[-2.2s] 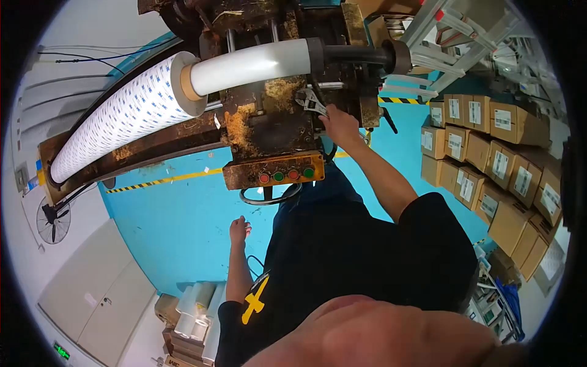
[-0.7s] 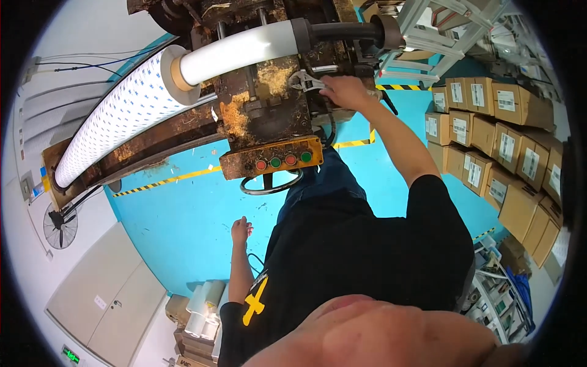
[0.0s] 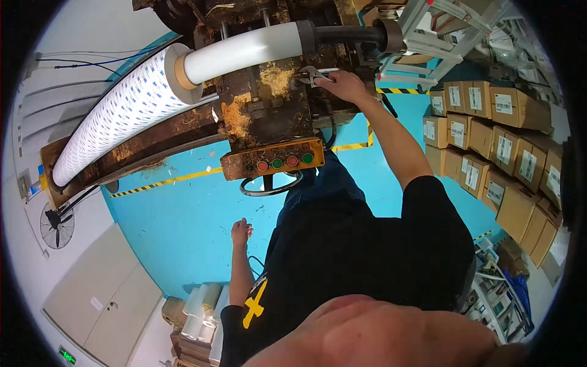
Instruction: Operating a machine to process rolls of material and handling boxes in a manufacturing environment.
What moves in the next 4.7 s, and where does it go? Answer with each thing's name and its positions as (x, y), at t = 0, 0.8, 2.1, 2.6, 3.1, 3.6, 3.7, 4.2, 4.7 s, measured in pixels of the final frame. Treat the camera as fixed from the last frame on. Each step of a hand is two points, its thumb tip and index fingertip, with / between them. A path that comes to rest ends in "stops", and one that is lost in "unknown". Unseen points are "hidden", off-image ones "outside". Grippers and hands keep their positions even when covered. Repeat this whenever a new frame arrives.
silver adjustable wrench: (318, 77) (313, 83) (315, 88) (324, 87) (329, 83) (327, 83) (326, 84) (325, 83) (311, 79)
left hand: (244, 219)/(246, 222) (245, 221)/(248, 224) (244, 219)/(248, 223) (244, 225)/(248, 227) (211, 228)/(215, 230) (216, 229)/(220, 232) (216, 226)/(219, 229) (220, 220)/(223, 222) (228, 220)/(230, 223)
right hand: (319, 82)/(337, 88) (309, 88)/(330, 90) (319, 94)/(329, 89) (331, 97)/(341, 90) (347, 96)/(351, 83) (349, 97)/(349, 82) (347, 98)/(349, 82) (348, 90)/(344, 82) (334, 91)/(336, 91)

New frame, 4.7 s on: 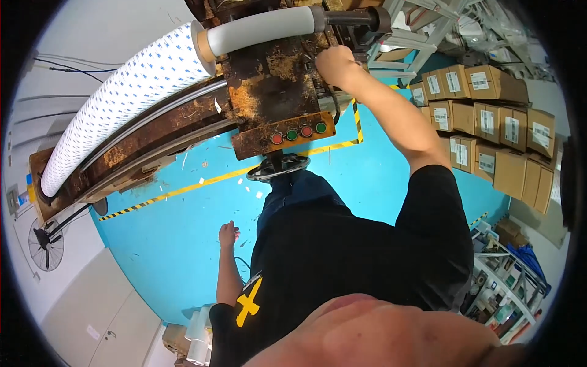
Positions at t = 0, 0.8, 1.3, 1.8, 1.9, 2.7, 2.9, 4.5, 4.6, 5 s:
silver adjustable wrench: (314, 62) (323, 63) (308, 92) (299, 100) stops
left hand: (231, 221)/(233, 225) (234, 244)/(238, 246) (230, 233)/(233, 236) (223, 229)/(225, 232) (217, 224)/(220, 228) (159, 221)/(162, 225) (155, 223)/(155, 225) (80, 241)/(83, 244) (70, 243)/(75, 246) (23, 205)/(22, 211)
right hand: (336, 70)/(337, 71) (323, 66)/(328, 70) (317, 97)/(318, 87) (329, 97)/(321, 91) (317, 124)/(313, 117) (318, 140)/(323, 122) (315, 141)/(320, 125) (342, 142)/(354, 134) (339, 144)/(352, 138) (262, 224)/(274, 218)

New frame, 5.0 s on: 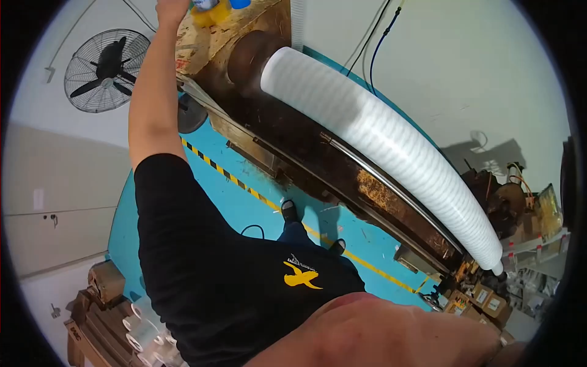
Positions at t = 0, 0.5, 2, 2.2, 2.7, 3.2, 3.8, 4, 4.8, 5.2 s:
blue and white spray can: (204, 4) outside (483, 246) (483, 247) (470, 266) (469, 276) (514, 235) (510, 222) (501, 215) (500, 215)
left hand: outside outside (482, 249)/(483, 219) (482, 255)/(484, 227) (476, 280)/(483, 261) (483, 288)/(500, 267) (517, 251)/(532, 245) (516, 240)/(527, 239) (504, 231)/(514, 235) (504, 232)/(513, 235)
right hand: (410, 326)/(416, 325) (382, 340)/(388, 341) (454, 306)/(457, 303) (456, 306)/(460, 302) (461, 288)/(472, 272) (460, 296)/(466, 276) (447, 287)/(447, 274) (425, 299)/(423, 292) (414, 302)/(412, 298) (411, 301)/(410, 298)

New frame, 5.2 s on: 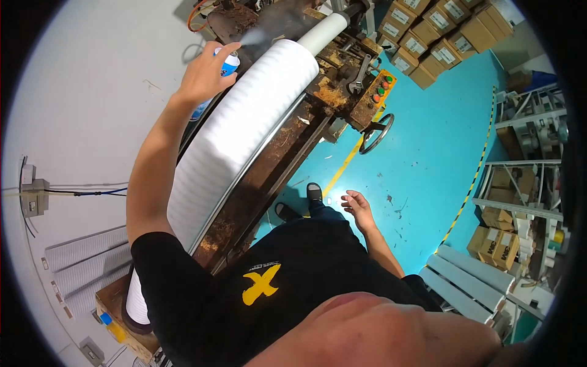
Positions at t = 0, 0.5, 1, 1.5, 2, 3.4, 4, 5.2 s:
blue and white spray can: (214, 81) (213, 87) (213, 86) (218, 85) (221, 85) (227, 84) (227, 83) (237, 181)
left hand: (230, 72)/(236, 47) (229, 76)/(234, 49) (230, 75)/(235, 47) (235, 74)/(241, 46) (237, 74)/(244, 45) (242, 74)/(250, 45) (243, 74)/(251, 45) (248, 164)/(216, 126)
right hand: (350, 197)/(347, 193) (346, 201)/(344, 197) (346, 201)/(344, 197) (347, 200)/(345, 196) (349, 200)/(346, 195) (373, 137)/(375, 127) (375, 117)/(372, 106) (361, 192)/(361, 187)

